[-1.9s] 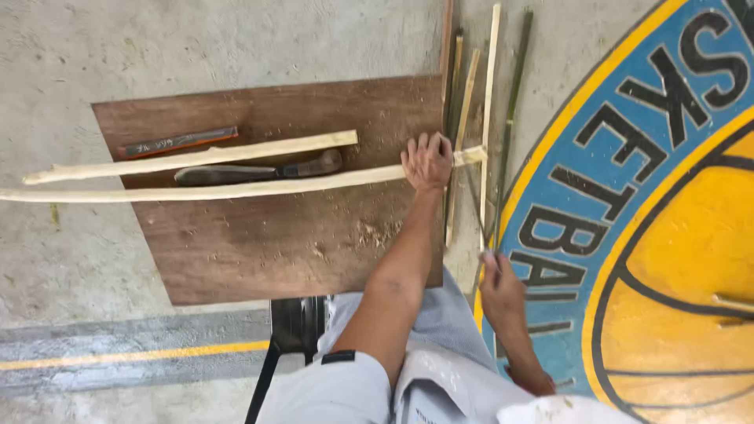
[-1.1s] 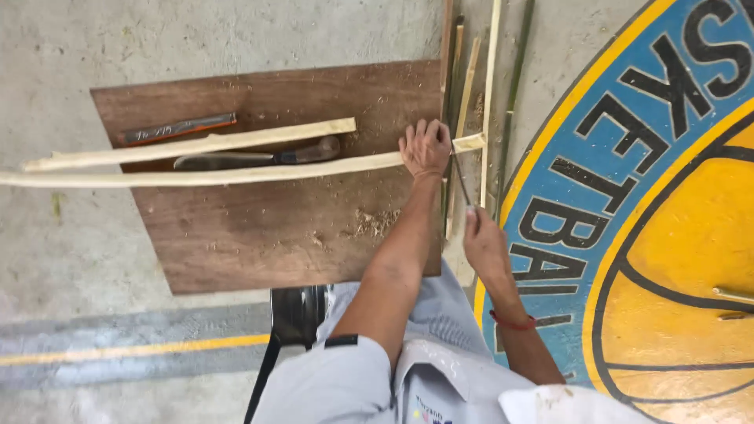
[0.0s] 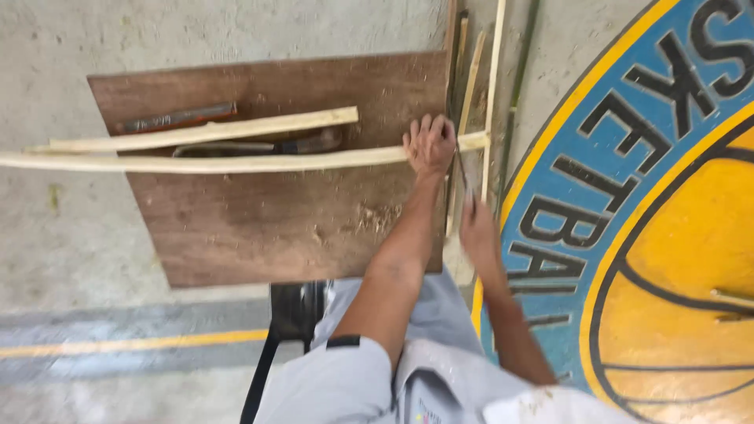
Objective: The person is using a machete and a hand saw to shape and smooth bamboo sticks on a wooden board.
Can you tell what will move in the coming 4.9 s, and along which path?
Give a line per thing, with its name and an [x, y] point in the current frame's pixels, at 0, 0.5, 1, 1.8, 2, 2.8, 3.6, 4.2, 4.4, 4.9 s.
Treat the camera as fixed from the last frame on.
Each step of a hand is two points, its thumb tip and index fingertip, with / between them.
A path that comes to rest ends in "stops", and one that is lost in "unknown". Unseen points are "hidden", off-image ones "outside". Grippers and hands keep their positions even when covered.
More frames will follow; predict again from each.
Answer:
thin hand saw blade: [461, 163] [460, 193] [462, 191] [457, 201] [451, 149] [455, 196] [454, 181] [467, 206] [463, 196] [458, 181]
left hand: [445, 122]/[442, 127] [438, 131]/[437, 138] [440, 128]/[438, 134] [437, 133]/[435, 140] [440, 128]/[437, 136] [433, 128]/[432, 138] [441, 129]/[439, 138] [447, 138]/[444, 141] [443, 137]/[440, 145] [440, 138]/[438, 144]
right hand: [465, 201]/[465, 204] [470, 245]/[471, 242] [468, 232]/[467, 232] [467, 250]/[468, 243] [452, 177]/[455, 184] [471, 249]/[468, 250] [465, 229]/[464, 233] [478, 264]/[476, 272] [471, 253]/[471, 262] [466, 223]/[468, 230]

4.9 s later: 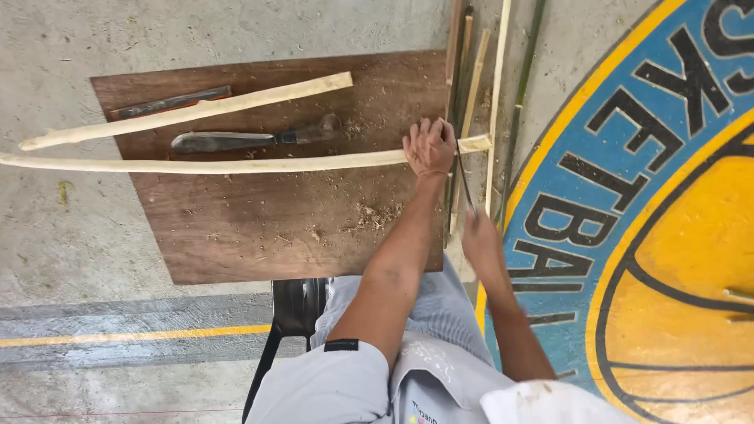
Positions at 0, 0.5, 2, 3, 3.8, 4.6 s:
long curved pale stick: [244, 166] [238, 162] [235, 177] [252, 182] [257, 181] [261, 178]
thin hand saw blade: [462, 168] [474, 186] [468, 163] [460, 164] [461, 174] [453, 146]
shorter pale stick with a knot: [188, 113] [188, 113] [175, 138] [205, 128] stops
left hand: [444, 124]/[442, 131] [442, 126]/[440, 129] [298, 112]/[266, 92] [436, 133]/[425, 132] [437, 156]/[440, 123] [437, 152]/[436, 122]
right hand: [469, 211]/[472, 219] [483, 242]/[483, 251] [474, 213]/[477, 222] [474, 216]/[476, 228] [474, 221]/[475, 233] [466, 196]/[468, 207]

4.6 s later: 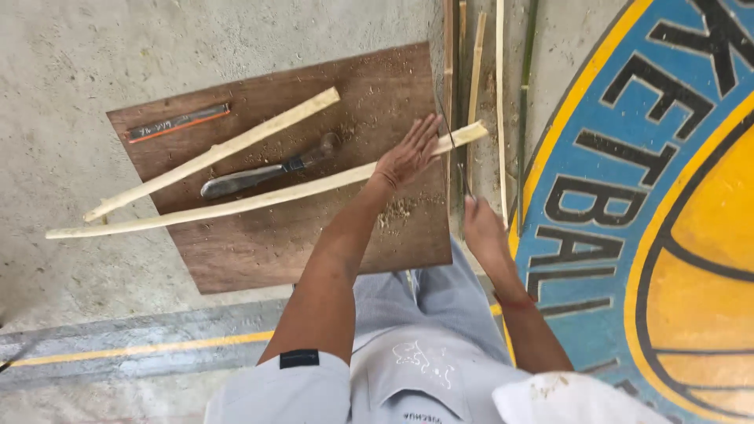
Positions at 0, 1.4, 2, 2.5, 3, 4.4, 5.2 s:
long curved pale stick: [269, 197] [265, 198] [260, 204] [275, 197] [273, 191] [278, 183] [284, 182]
thin hand saw blade: [454, 147] [466, 189] [451, 151] [457, 143] [452, 134] [452, 133] [473, 182]
left hand: [439, 154]/[436, 124] [437, 151]/[435, 133] [435, 153]/[421, 136] [441, 158]/[429, 143] [438, 148]/[424, 136] [439, 141]/[429, 124] [445, 144]/[432, 131]
right hand: [469, 198]/[474, 208] [477, 234]/[482, 241] [467, 194]/[471, 205] [468, 191]/[472, 205] [465, 185]/[467, 198] [466, 177]/[468, 189] [487, 230]/[487, 241]

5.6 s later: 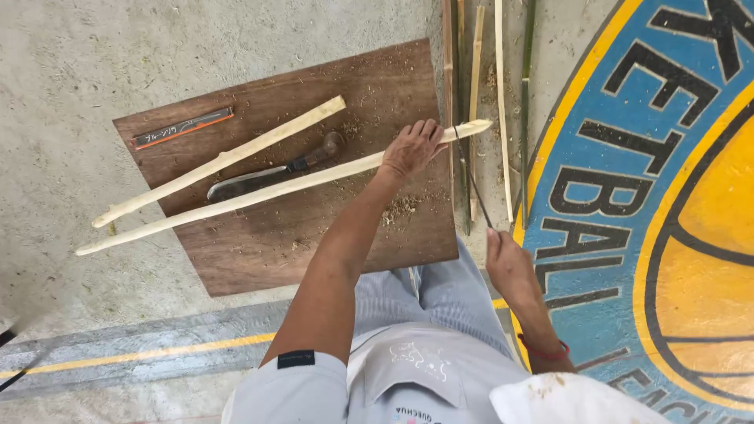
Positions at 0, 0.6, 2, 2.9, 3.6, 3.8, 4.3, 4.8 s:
thin hand saw blade: [472, 179] [451, 129] [462, 160] [451, 127] [450, 125] [453, 124] [451, 120] [451, 132]
left hand: [446, 146]/[434, 133] [443, 143]/[428, 129] [441, 142]/[429, 129] [440, 142]/[431, 125] [439, 115]/[430, 119] stops
right hand: [491, 231]/[492, 242] [456, 178]/[456, 187] [473, 213]/[473, 223] [458, 167]/[458, 178] [455, 173]/[456, 180] [459, 173]/[459, 183] [455, 164]/[457, 177] [455, 182]/[457, 185]

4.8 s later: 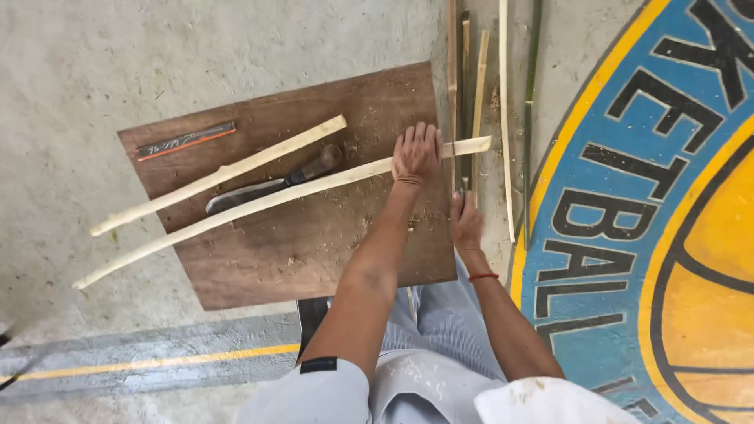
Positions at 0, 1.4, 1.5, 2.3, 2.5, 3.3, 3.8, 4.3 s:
thin hand saw blade: [452, 145] [455, 150] [465, 183] [450, 105] [454, 102] [459, 158] [462, 149] [451, 137]
left hand: [439, 129]/[432, 129] [438, 120]/[430, 127] [438, 117]/[430, 126] [438, 117]/[432, 124] [440, 118]/[434, 124] [437, 115]/[430, 125] [443, 121]/[435, 132] [433, 151]/[435, 127]
right hand: [456, 195]/[458, 198] [464, 198]/[467, 205] [477, 234]/[481, 239] [457, 140]/[459, 151] [455, 134]/[459, 145] [470, 204]/[476, 214] [465, 196]/[467, 201] [461, 185]/[464, 196]

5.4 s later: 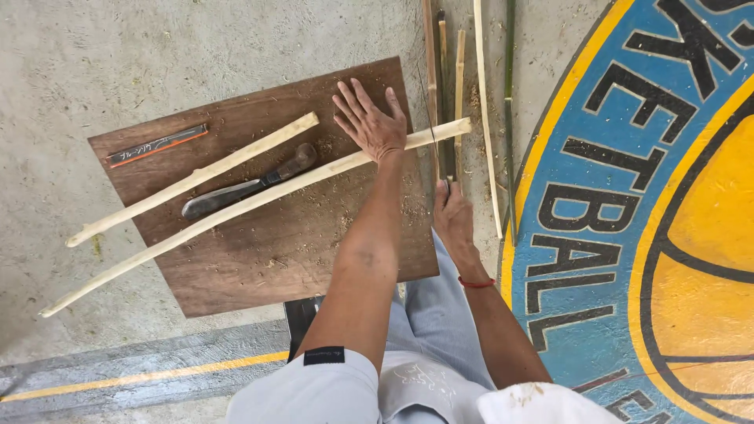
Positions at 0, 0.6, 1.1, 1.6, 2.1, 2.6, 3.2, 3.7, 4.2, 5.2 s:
long curved pale stick: [253, 201] [256, 195] [255, 196] [270, 199] [267, 203] [262, 202] [258, 202] [262, 202] [240, 209] [228, 199]
thin hand saw blade: [431, 132] [433, 122] [432, 103] [435, 111] [430, 107] [436, 133] [435, 158] [424, 119] [425, 127] [446, 144]
left hand: [388, 90]/[350, 79] [389, 93]/[361, 76] [392, 90]/[364, 73] [422, 153]/[400, 145] [419, 149]/[399, 138] [413, 149]/[394, 132] [410, 148]/[397, 134] [413, 155]/[401, 148] [411, 154]/[407, 138] [418, 158]/[416, 138]
right hand: [441, 182]/[444, 191] [443, 162]/[448, 173] [440, 153]/[444, 160] [443, 158]/[443, 166] [440, 156]/[444, 163] [448, 181]/[453, 188] [449, 207]/[455, 212] [435, 173]/[441, 179] [435, 172]/[437, 183] [458, 198]/[462, 206]

